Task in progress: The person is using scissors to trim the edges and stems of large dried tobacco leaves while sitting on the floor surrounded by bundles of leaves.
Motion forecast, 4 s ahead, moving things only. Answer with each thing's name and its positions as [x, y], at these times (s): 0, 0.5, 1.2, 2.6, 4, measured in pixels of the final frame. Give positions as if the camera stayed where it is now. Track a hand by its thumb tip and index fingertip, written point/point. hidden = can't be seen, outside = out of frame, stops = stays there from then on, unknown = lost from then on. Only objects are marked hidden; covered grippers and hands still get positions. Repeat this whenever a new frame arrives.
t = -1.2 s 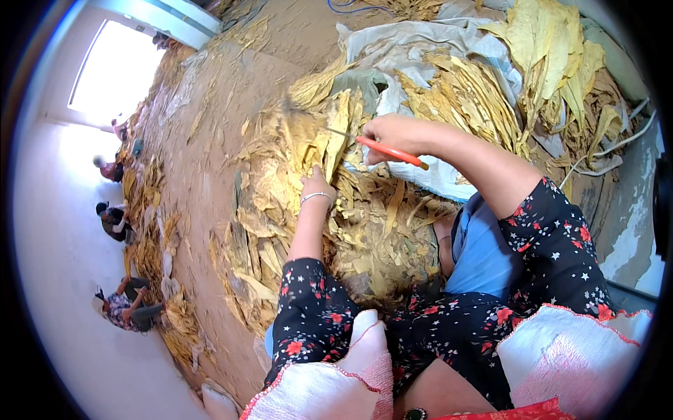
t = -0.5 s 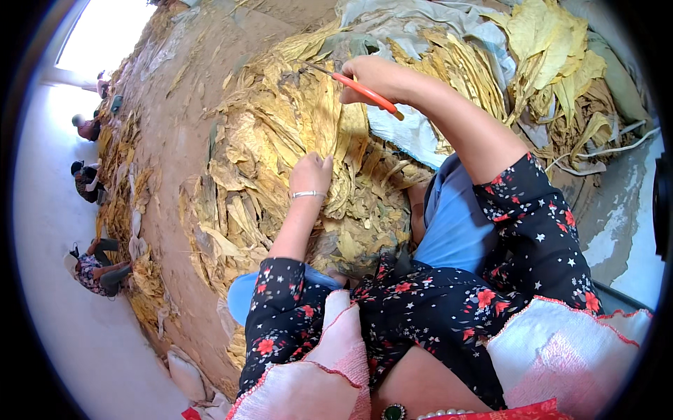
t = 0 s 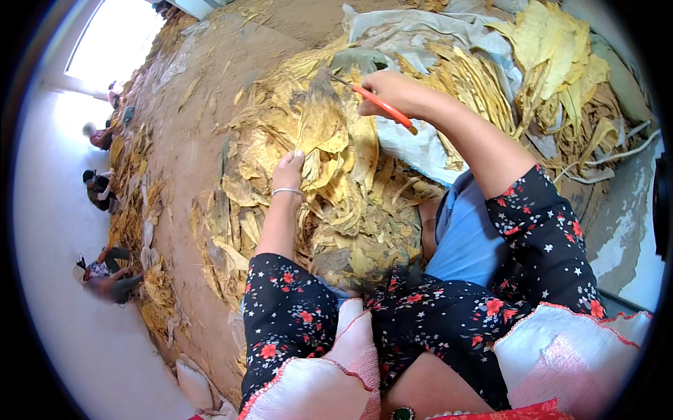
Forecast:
orange-handled scissors: [370, 98] [358, 101] [357, 106] [325, 120] [327, 134]
yellow tobacco leaf with gray-brown tip: [320, 120] [215, 180] hidden hidden hidden
long yellow tobacco leaf with brown edges: hidden hidden [318, 131] [290, 143] [242, 166]
left hand: [297, 151]/[306, 154] [208, 205]/[208, 199] [323, 157]/[315, 161] [275, 158]/[289, 144] [234, 180]/[242, 162]
right hand: [363, 113]/[374, 107] [349, 119]/[361, 115] [349, 124]/[360, 120] [303, 141]/[307, 135] [311, 154]/[318, 145]

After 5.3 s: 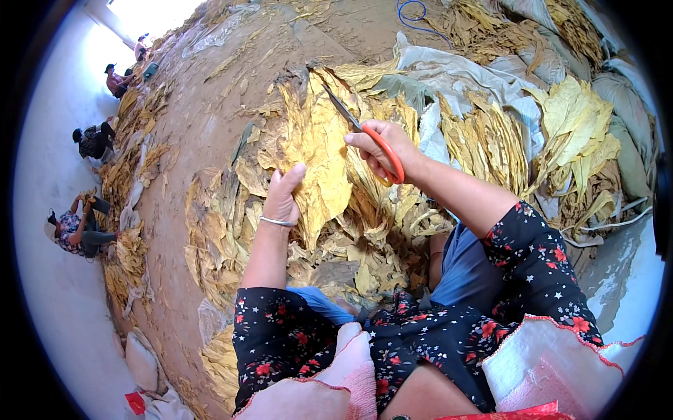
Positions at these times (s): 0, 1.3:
orange-handled scissors: [366, 131] [344, 169]
long yellow tobacco leaf with brown edges: [317, 152] [282, 127]
left hand: [298, 162]/[307, 147] [300, 156]/[292, 153]
right hand: [349, 140]/[361, 148] [325, 178]/[340, 166]

